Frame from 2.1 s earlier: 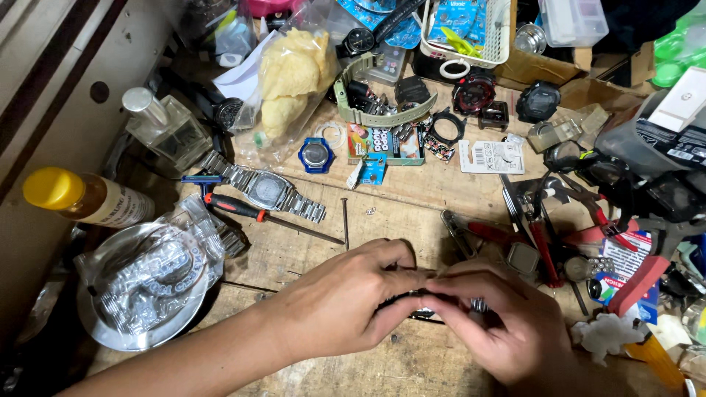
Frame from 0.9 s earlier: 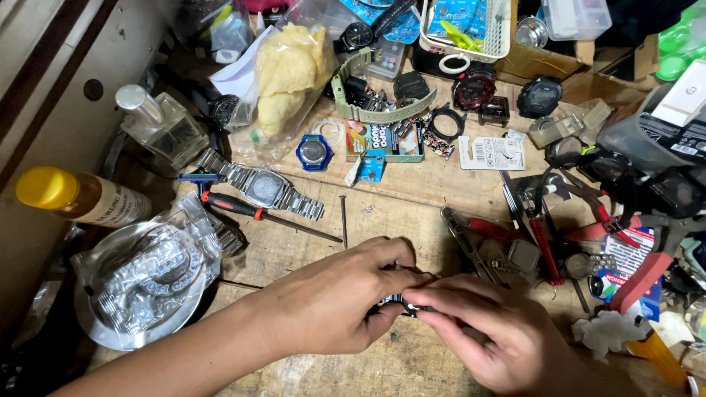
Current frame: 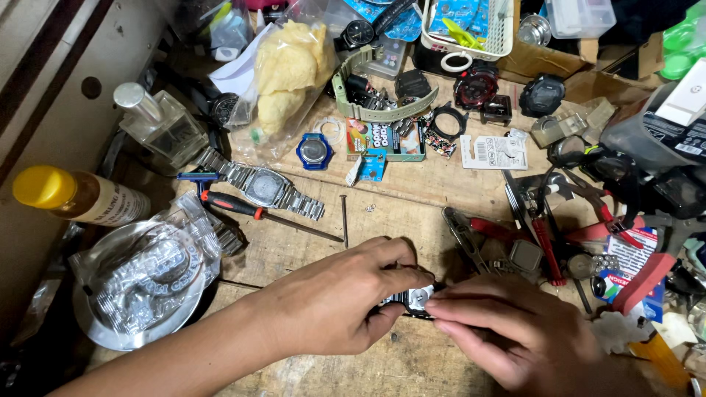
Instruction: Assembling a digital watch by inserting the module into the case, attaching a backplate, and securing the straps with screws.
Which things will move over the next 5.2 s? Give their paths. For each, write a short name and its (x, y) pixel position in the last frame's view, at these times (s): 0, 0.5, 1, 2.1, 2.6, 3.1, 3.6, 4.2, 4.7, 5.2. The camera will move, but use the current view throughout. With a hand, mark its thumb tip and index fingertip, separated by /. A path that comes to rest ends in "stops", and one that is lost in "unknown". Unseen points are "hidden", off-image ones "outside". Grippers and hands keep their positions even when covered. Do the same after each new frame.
black metal-band digital watch: (419, 300) (419, 300) (416, 304) (429, 299) stops
left hand: (397, 311)/(434, 285) (398, 311)/(435, 285) (424, 319)/(438, 290) (440, 327)/(430, 320) (441, 331)/(440, 320) (438, 325)/(441, 314) (439, 324)/(445, 316) (437, 321)/(447, 316) (437, 323)/(443, 314) (435, 321)/(434, 313)
right hand: (441, 319)/(432, 303) (455, 319)/(434, 296) (438, 328)/(432, 285) (431, 348)/(425, 316) (439, 345)/(434, 329) (431, 342)/(440, 324) (439, 335)/(453, 321) (431, 333)/(464, 330) (431, 327)/(458, 323) (431, 329)/(459, 320)

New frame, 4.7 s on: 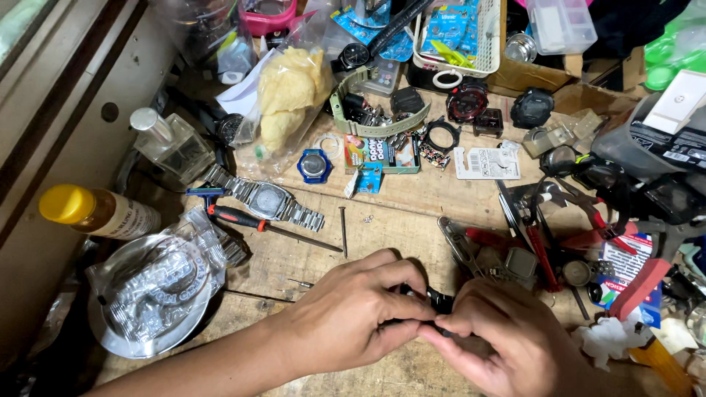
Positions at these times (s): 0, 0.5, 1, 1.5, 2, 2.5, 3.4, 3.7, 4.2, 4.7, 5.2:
square steel backplate: (521, 264) (521, 264) (521, 264) (521, 264) (521, 264) (521, 264) (521, 264) (528, 263) (477, 282) (425, 301) (421, 301)
thin black precision screwdriver: hidden (444, 327) (446, 330) (467, 331) (467, 313) (464, 314) (514, 306) (514, 306) (514, 306) (480, 299) (470, 303)
left hand: (429, 328)/(436, 319) (427, 326)/(428, 319) (428, 326)/(429, 322) (432, 329)/(436, 315) (417, 328)/(435, 302) (417, 330)/(430, 292) (419, 322)/(423, 286) (420, 319)/(428, 282) (417, 277)/(413, 255) (402, 263)/(404, 250) (406, 271)/(408, 259)
right hand: (425, 333)/(451, 328) (426, 335)/(452, 325) (424, 336)/(455, 330) (432, 337)/(458, 320) (459, 322)/(465, 304) (453, 325)/(463, 305) (531, 273)/(530, 249) (523, 283)/(531, 250) (526, 290)/(528, 283) (439, 301)/(439, 295) (432, 299)/(430, 290)

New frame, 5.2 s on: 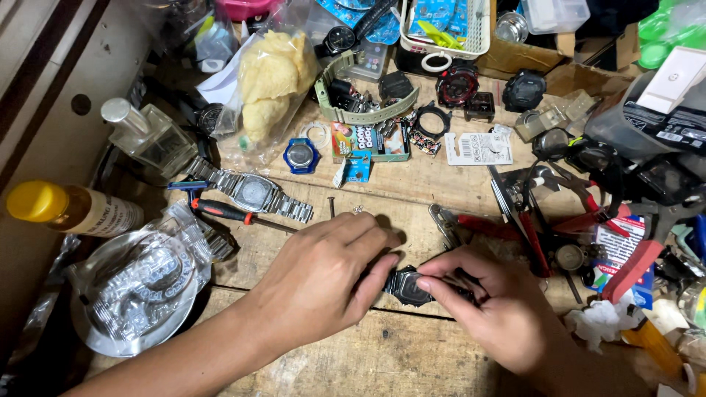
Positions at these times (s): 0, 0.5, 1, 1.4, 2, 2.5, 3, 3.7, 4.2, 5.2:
thin black precision screwdriver: (463, 288) (461, 290) (463, 280) (451, 263) (480, 271) (477, 273) (476, 273) (472, 278) (475, 276) (482, 274)
left hand: (396, 258)/(398, 245) (410, 296)/(407, 276) (408, 322)/(417, 293) (410, 323)/(413, 289) (409, 329)/(415, 302) (408, 329)/(416, 297) (407, 329)/(415, 297) (406, 321)/(421, 284) (407, 315)/(416, 299) (401, 320)/(409, 306)
right hand: (424, 285)/(423, 276) (421, 283)/(424, 270) (425, 268)/(424, 264) (418, 249)/(418, 247) (442, 281)/(440, 269) (444, 287)/(438, 273) (443, 285)/(438, 275) (440, 285)/(439, 278) (441, 289)/(438, 282) (462, 285)/(444, 255)

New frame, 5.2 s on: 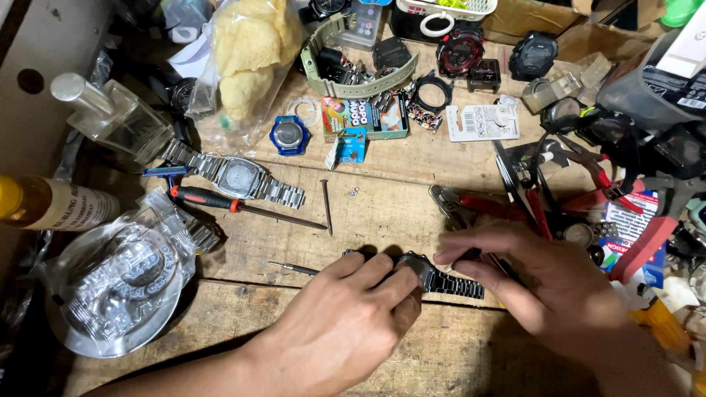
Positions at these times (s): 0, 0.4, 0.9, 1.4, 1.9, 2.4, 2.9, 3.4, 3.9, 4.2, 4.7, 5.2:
thin black precision screwdriver: (485, 259) (490, 268) (494, 273) (443, 263) (443, 263) (444, 264) (513, 277) hidden hidden hidden hidden hidden
red and yellow screwdriver: (480, 269) (480, 269) (480, 269) (480, 269) (480, 269) (480, 269) (480, 269) (481, 268) (516, 241) (488, 261) (486, 258) (485, 281)
right hand: (465, 273)/(445, 241) (451, 277)/(441, 256) (446, 280)/(442, 255) (442, 263)/(435, 244) (435, 288)/(452, 266) (457, 277)/(433, 237) (510, 226)/(521, 195) (476, 286)/(496, 270) (503, 259)/(504, 237) (481, 265)/(480, 256) (477, 265)/(479, 252) (452, 280)/(495, 276)

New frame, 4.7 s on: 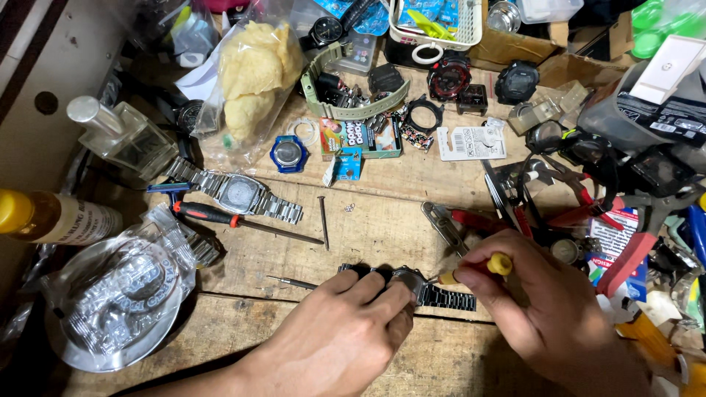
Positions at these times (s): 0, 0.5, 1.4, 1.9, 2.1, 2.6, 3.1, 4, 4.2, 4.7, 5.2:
red and yellow screwdriver: (474, 271) (474, 293) (436, 292) (450, 290) (448, 291) (443, 295) (401, 219) (447, 266) (442, 269) (442, 267) (443, 274)
left hand: (396, 323)/(404, 303) (396, 323)/(406, 304) (388, 328)/(389, 324) (385, 330)/(390, 324) (384, 332)/(396, 313) (387, 332)/(400, 311) (398, 325)/(395, 316) (390, 305)/(395, 302) (389, 301)/(395, 298) stops
right hand: (467, 279)/(469, 266) (444, 293)/(484, 289) (444, 313)/(436, 266) (434, 305)/(461, 287) (463, 300)/(448, 293) (450, 294)/(439, 285) (389, 249)/(386, 235) (429, 295)/(433, 284) (427, 294)/(428, 285) (428, 290)/(429, 282) (429, 299)/(422, 286)

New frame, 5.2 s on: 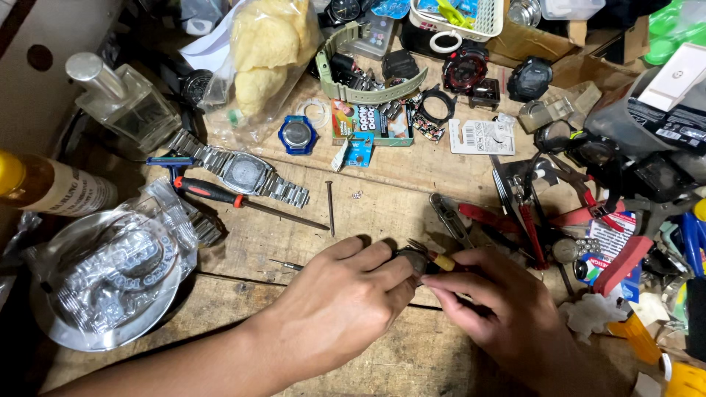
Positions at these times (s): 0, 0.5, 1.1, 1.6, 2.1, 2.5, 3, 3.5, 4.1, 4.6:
red and yellow screwdriver: (453, 266) (508, 266) (487, 276) (477, 273) (480, 293) (465, 289) (463, 295) (445, 290) (434, 256) (425, 228)
left hand: (395, 290)/(404, 284) (395, 293)/(394, 295) (395, 294)/(395, 296) (398, 294)/(399, 293) (396, 296)/(398, 296) (396, 299)/(397, 296) (395, 299)/(394, 302) (390, 296)/(394, 300) (383, 313)/(400, 295) (399, 311)/(410, 275)
right hand: (434, 291)/(429, 278) (495, 270)/(476, 245) (477, 285)/(465, 263) (466, 283)/(458, 263) (437, 288)/(487, 301) (437, 280)/(462, 263) (450, 305)/(472, 291) (456, 309)/(460, 294) (462, 297)/(470, 289) (405, 236)/(403, 226)

